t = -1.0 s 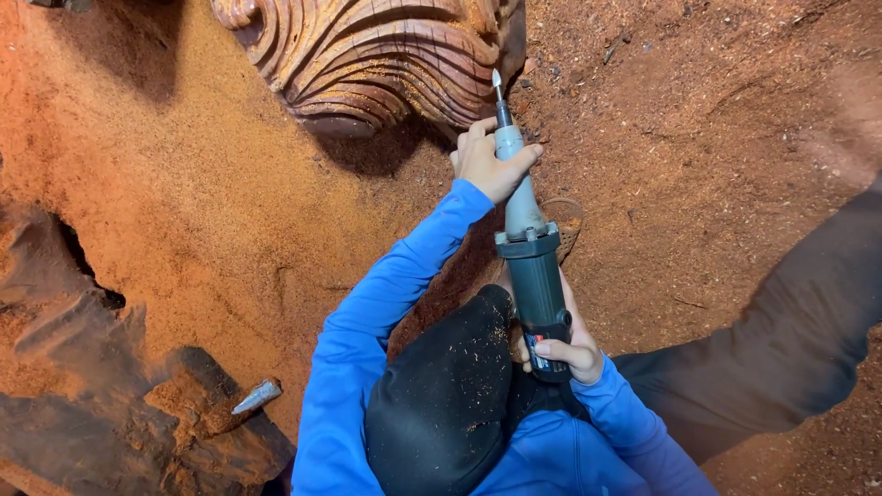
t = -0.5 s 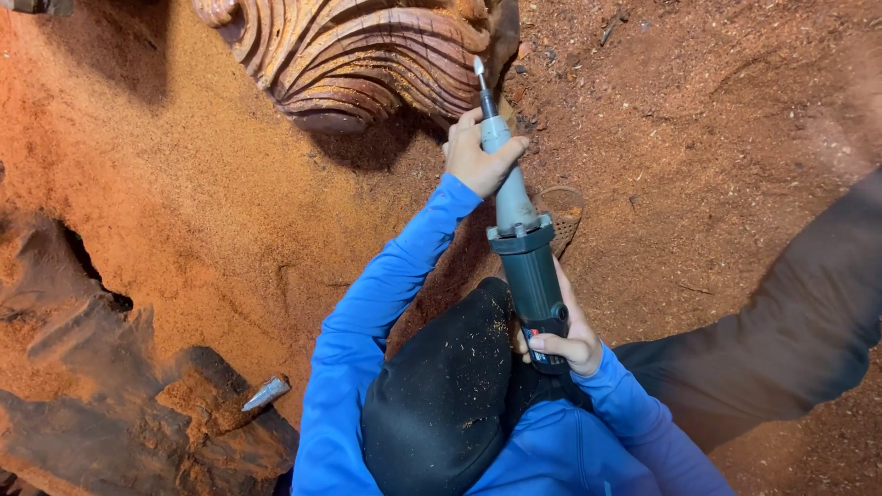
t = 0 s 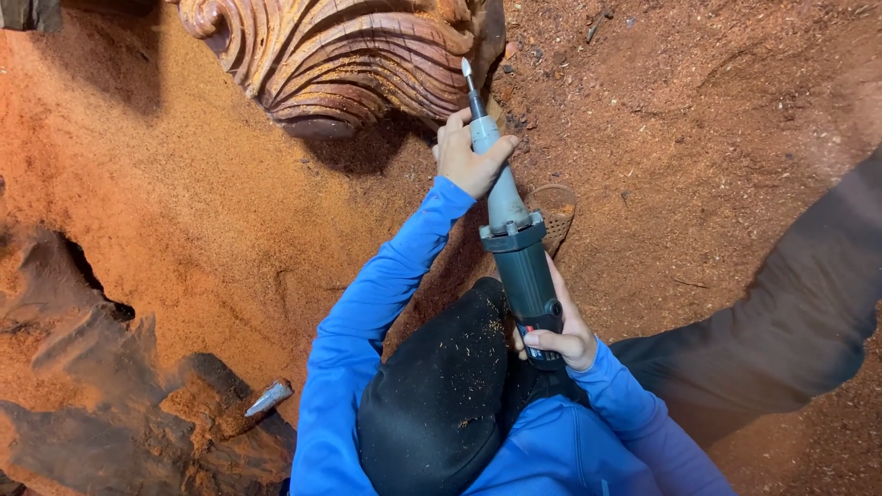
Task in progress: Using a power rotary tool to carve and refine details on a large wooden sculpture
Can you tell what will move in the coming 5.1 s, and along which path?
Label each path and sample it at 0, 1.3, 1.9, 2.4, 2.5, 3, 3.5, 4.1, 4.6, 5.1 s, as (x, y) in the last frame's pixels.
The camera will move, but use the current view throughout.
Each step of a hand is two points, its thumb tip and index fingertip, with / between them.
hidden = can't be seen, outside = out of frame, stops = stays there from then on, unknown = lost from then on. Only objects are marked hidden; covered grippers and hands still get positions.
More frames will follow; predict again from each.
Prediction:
green and gray rotary grinder: (513, 233) (483, 219) (470, 213) (506, 183) (517, 171) (527, 139) (529, 135) (533, 134) stops
left hand: (517, 142)/(494, 134) (480, 125)/(471, 103) (458, 123)/(458, 102) (462, 106)/(465, 109) (469, 98)/(475, 95) (458, 77)/(463, 73) (461, 72)/(464, 69) (463, 66)/(465, 64) (469, 65)/(472, 65) (470, 67)/(477, 68)
right hand: (529, 333)/(547, 246) (503, 323)/(518, 229) (499, 314)/(511, 220) (566, 277)/(561, 184) (583, 267)/(573, 172) (628, 229)/(593, 129) (631, 225)/(595, 125) (636, 226)/(602, 124) (635, 228)/(605, 126) (631, 235)/(604, 132)

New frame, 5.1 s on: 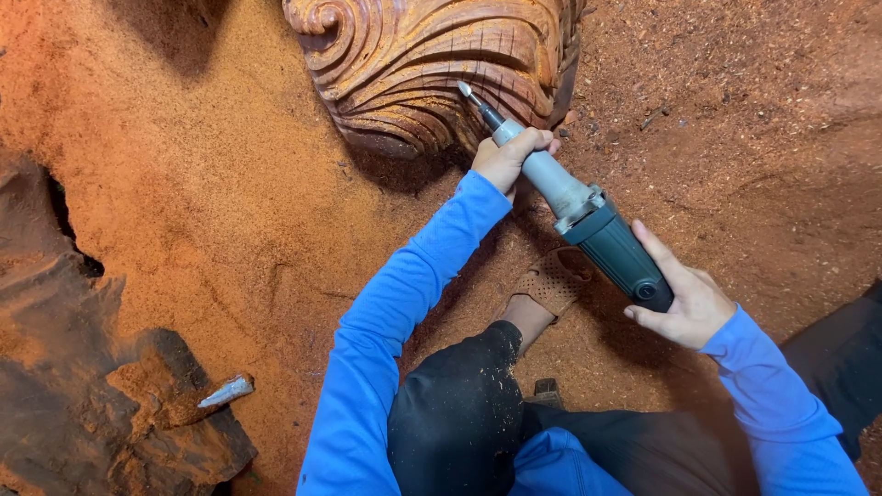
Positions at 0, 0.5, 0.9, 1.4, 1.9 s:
right hand: (638, 316)/(639, 223) (641, 324)/(648, 233) (664, 307)/(654, 214) (659, 311)/(654, 216) (653, 320)/(653, 225)

